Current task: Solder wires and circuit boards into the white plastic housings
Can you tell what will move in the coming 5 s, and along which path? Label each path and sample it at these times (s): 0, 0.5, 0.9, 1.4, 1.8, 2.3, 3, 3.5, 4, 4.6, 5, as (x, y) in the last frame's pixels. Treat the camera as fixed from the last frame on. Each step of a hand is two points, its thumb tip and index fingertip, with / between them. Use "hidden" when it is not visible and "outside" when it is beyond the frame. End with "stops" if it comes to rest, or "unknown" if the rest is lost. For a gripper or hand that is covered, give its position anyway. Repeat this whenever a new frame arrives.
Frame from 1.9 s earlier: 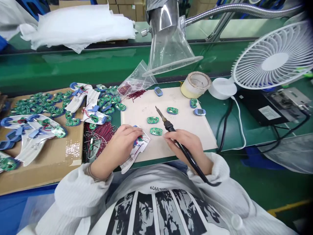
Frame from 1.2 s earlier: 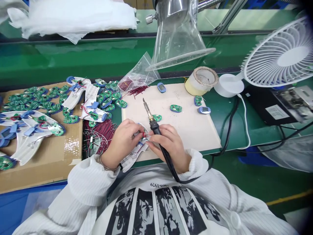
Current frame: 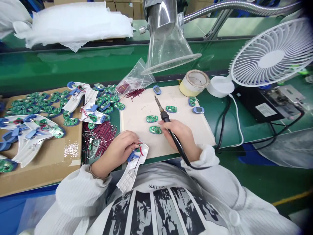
black soldering iron: (171, 129) (162, 129) (160, 129) (170, 138) (167, 137) (168, 138) (164, 144) (169, 148) (169, 146) (163, 137) (166, 137)
white plastic housing with wires: (134, 166) (131, 168) (130, 168) (137, 167) (141, 168) (140, 169) (141, 171) (140, 172) (139, 166) (158, 158) (158, 157)
small green circuit board: (156, 130) (153, 129) (153, 124) (155, 131) stops
left hand: (137, 143)/(139, 146) (139, 145)/(141, 149) (137, 143)/(140, 146) (148, 140)/(149, 144) (151, 143)/(151, 146) (149, 142)/(149, 145) (150, 143)/(150, 148) (150, 143)/(150, 146) (144, 138)/(145, 140) (143, 140)/(142, 142) (145, 139)/(146, 140)
right hand: (163, 130)/(158, 130) (155, 128)/(154, 126) (156, 127)/(153, 128) (160, 142)/(160, 142) (156, 140)/(157, 141) (158, 142)/(160, 143) (158, 146)/(154, 146) (155, 155)/(159, 151) (156, 148)/(159, 148) (155, 139)/(155, 140) (155, 139)/(157, 138)

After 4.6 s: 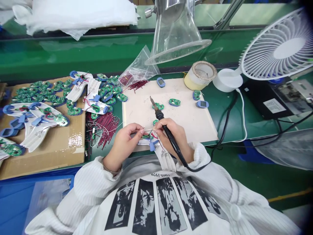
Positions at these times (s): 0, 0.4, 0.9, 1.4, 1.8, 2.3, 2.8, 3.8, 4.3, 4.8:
black soldering iron: (166, 129) (168, 129) (169, 130) (169, 127) (167, 128) (161, 129) (168, 134) (170, 134) (171, 130) (178, 132)
white plastic housing with wires: (159, 149) (159, 147) (159, 150) (159, 148) (154, 148) (145, 143) (149, 157) (150, 158) (136, 156) (140, 157)
small green circuit board: (156, 123) (156, 123) (156, 123) (156, 123) (156, 123) (156, 123) (156, 123) (156, 123) (159, 124) (162, 130)
left hand: (145, 131)/(144, 133) (147, 130)/(148, 131) (150, 132)/(151, 130) (150, 130)/(151, 130) (149, 125)/(150, 127) (149, 119)/(149, 121) (152, 132)/(153, 137) (155, 135)/(157, 138) (147, 130)/(146, 135) (156, 132)/(153, 138)
right hand: (157, 130)/(157, 131) (157, 130)/(159, 129) (159, 131)/(160, 131) (158, 128)/(160, 127) (156, 129)/(158, 129) (152, 128)/(151, 129) (161, 133)/(158, 134) (159, 136)/(160, 135) (164, 131)/(161, 128) (170, 133)/(167, 130)

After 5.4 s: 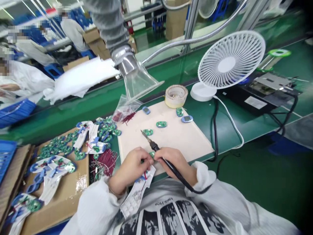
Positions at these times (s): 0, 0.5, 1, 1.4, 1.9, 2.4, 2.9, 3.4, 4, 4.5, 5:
black soldering iron: (161, 157) (167, 152) (168, 155) (167, 157) (175, 151) (163, 158) (167, 152) (160, 143) (192, 157) (164, 152) (167, 152)
white plastic housing with wires: (138, 189) (144, 186) (146, 186) (145, 186) (149, 179) (144, 182) (148, 184) (147, 184) (149, 183) (148, 178) (150, 180)
small green circuit board: (147, 133) (147, 133) (147, 133) (147, 133) (147, 133) (147, 133) (147, 133) (147, 126) stops
left hand: (152, 161)/(151, 169) (151, 158)/(151, 167) (152, 158)/(152, 167) (151, 160)/(151, 167) (153, 156)/(154, 159) (151, 158)/(152, 162) (152, 158)/(153, 160) (151, 158)/(153, 161) (153, 155)/(153, 158) stops
right hand: (160, 158)/(155, 162) (156, 159)/(159, 154) (157, 160)/(160, 156) (156, 161)/(158, 158) (167, 154)/(162, 151) (159, 158)/(153, 155) (160, 154)/(155, 152) (155, 144)/(150, 143) (182, 156)/(181, 151) (160, 155)/(153, 150) (161, 156)/(158, 152)

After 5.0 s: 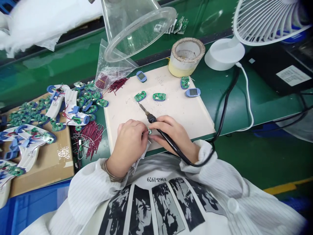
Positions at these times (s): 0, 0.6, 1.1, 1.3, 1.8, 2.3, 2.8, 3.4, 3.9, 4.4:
black soldering iron: (161, 131) (210, 123) (200, 135) (198, 137) (194, 139) (193, 138) (192, 138) (191, 139) (198, 145) (196, 141)
right hand: (153, 134)/(150, 129) (192, 124)/(195, 118) (183, 133)/(187, 130) (181, 135)/(185, 133) (179, 137)/(181, 136) (175, 134)/(180, 136) (174, 134)/(179, 135) (173, 134)/(179, 136) (177, 138)/(184, 142) (179, 135)/(184, 138)

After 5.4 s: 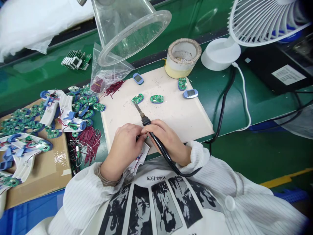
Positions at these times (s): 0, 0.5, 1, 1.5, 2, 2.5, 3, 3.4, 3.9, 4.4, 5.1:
black soldering iron: (154, 134) (158, 135) (202, 131) (202, 142) (198, 142) (158, 129) (156, 129) (189, 135) (195, 141) (191, 140) (189, 139)
right hand: (151, 137)/(140, 134) (152, 135)/(143, 132) (186, 130)/(187, 123) (188, 139)/(188, 138) (181, 137)/(180, 135) (152, 131)/(145, 129) (152, 130)/(143, 129) (174, 132)/(176, 124) (182, 140)/(184, 139) (178, 138)/(177, 137) (175, 137)/(175, 137)

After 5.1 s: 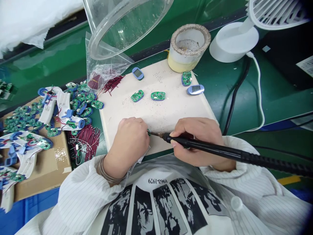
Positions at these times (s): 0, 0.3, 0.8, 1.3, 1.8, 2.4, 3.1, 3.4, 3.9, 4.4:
black soldering iron: (192, 143) (204, 142) (212, 143) (162, 131) (157, 129) (156, 131) (192, 131) (201, 135) (202, 135) (197, 140)
right hand: (177, 140)/(176, 140) (187, 138)/(189, 139) (193, 138)/(196, 138) (155, 130)/(149, 132) (151, 130)/(146, 132) (153, 135)/(146, 132) (181, 134)/(172, 126) (185, 133)/(186, 130) (185, 133)/(186, 132) (182, 138)/(179, 138)

